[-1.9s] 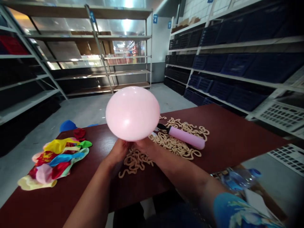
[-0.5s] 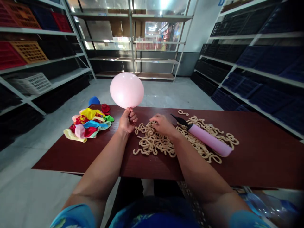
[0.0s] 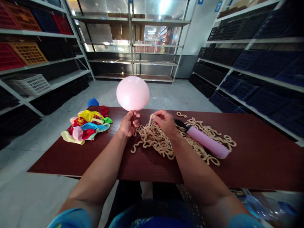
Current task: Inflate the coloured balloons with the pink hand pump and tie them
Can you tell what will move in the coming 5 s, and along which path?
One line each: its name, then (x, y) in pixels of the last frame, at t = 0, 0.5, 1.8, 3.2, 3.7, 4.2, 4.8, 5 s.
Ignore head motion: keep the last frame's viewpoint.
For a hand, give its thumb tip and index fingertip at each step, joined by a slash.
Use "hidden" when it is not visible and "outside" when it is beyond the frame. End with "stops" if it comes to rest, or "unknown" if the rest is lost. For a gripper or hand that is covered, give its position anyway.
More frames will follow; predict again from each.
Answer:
pink inflated balloon: (133, 94) (153, 102) (149, 105) (165, 105) (151, 97) (158, 101) (152, 107) (151, 105)
short beige cord: (150, 122) (157, 122) (142, 123) (129, 106) (138, 117) (139, 119) (143, 119) (144, 119)
left hand: (133, 111)/(135, 114) (147, 120)/(146, 125) (144, 117)/(144, 122) (143, 118)/(141, 124) (140, 115)/(137, 121) (142, 118)/(138, 121) (142, 116)/(144, 122) (145, 118)/(148, 121)
right hand: (154, 116)/(154, 116) (168, 109)/(166, 105) (144, 125)/(140, 126) (126, 96)/(124, 77) (149, 120)/(146, 119) (146, 122)/(147, 128) (148, 124)/(144, 123) (149, 123)/(144, 121)

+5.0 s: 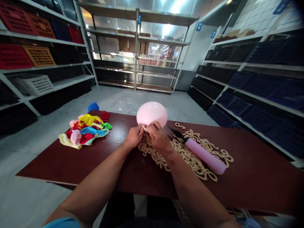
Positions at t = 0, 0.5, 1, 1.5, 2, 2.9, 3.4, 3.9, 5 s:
pink inflated balloon: (152, 115) (151, 116) (146, 115) (145, 112) (146, 114) (145, 116) (144, 118) (145, 114) hidden
short beige cord: (144, 127) (144, 129) (150, 130) (146, 129) (146, 131) (154, 131) (154, 134) (146, 121) hidden
left hand: (145, 127)/(147, 130) (146, 129)/(148, 129) (149, 129)/(151, 132) (147, 127)/(148, 131) (146, 128)/(148, 132) (154, 134)/(149, 141) (155, 135)/(150, 141) (143, 123)/(144, 130) unknown
right hand: (149, 132)/(144, 129) (148, 131)/(147, 130) (152, 129)/(152, 129) (151, 129)/(151, 129) (149, 130)/(148, 128) (160, 125)/(160, 125) (162, 125)/(161, 125) (155, 126)/(155, 124) (145, 136)/(141, 136)

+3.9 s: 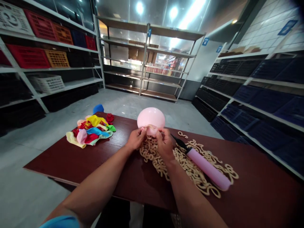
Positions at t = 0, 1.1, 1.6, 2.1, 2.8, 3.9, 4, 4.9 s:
pink inflated balloon: (151, 120) hidden (132, 109) (132, 109) hidden hidden hidden hidden
short beige cord: (151, 127) hidden (139, 122) (139, 122) hidden hidden hidden hidden
red printed balloon: (110, 118) (110, 118) (125, 119) (143, 120) (163, 133) (122, 127) (122, 130) (119, 132)
pink hand pump: (203, 165) (203, 165) (203, 165) (203, 165) (203, 165) (196, 158) (197, 159) (165, 151)
right hand: (159, 133)/(158, 130) (148, 141)/(145, 141) (146, 143)/(142, 144) (150, 139)/(147, 138) (157, 133)/(156, 134) (193, 155)/(198, 151) (197, 163)/(203, 157) (168, 157)/(168, 146)

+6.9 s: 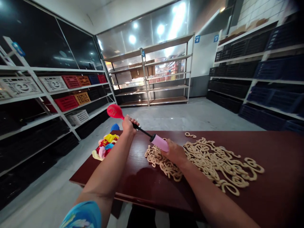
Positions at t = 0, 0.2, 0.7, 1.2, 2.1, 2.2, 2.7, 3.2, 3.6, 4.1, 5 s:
red printed balloon: (114, 111) (126, 119) (110, 113) (123, 124) (122, 127) (120, 126) (110, 123) (120, 126) (112, 120) (121, 125) (118, 126)
left hand: (129, 115)/(130, 120) (139, 121)/(139, 128) (127, 115)/(127, 120) (138, 125)/(140, 131) (136, 126)/(139, 132) (135, 125)/(138, 131) (125, 121)/(128, 127) (134, 123)/(137, 130) (127, 118)/(130, 124) (135, 123)/(138, 129) (133, 124)/(136, 129)

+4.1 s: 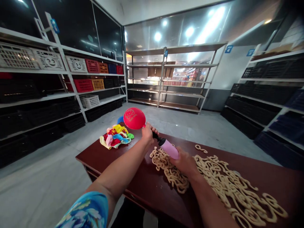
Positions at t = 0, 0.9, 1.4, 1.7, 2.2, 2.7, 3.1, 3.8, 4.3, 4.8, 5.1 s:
red printed balloon: (134, 118) (132, 119) (126, 122) (132, 122) (124, 120) (127, 117) (123, 118) (122, 112) (135, 119) (121, 118) (132, 125)
left hand: (148, 120)/(150, 128) (147, 121)/(149, 127) (142, 122)/(144, 128) (148, 126)/(149, 132) (141, 119)/(143, 125) (144, 119)/(146, 126) (142, 118)/(143, 123) (138, 117)/(140, 123) (151, 125)/(153, 131) (138, 119)/(140, 124) (149, 127)/(150, 133)

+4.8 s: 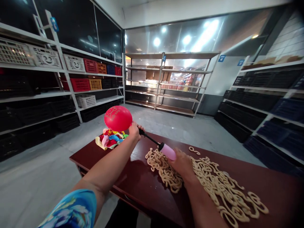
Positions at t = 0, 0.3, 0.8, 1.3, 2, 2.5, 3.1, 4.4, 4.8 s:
red printed balloon: (118, 118) (130, 126) (118, 121) (131, 121) (132, 117) (121, 113) (134, 118) (119, 109) (132, 115)
left hand: (136, 121)/(137, 126) (146, 128)/(147, 134) (135, 120)/(138, 127) (149, 129)/(150, 126) (147, 129)/(145, 130) (140, 124)/(138, 124) (151, 131)/(149, 132) (139, 121)/(137, 121) (149, 129)/(147, 130)

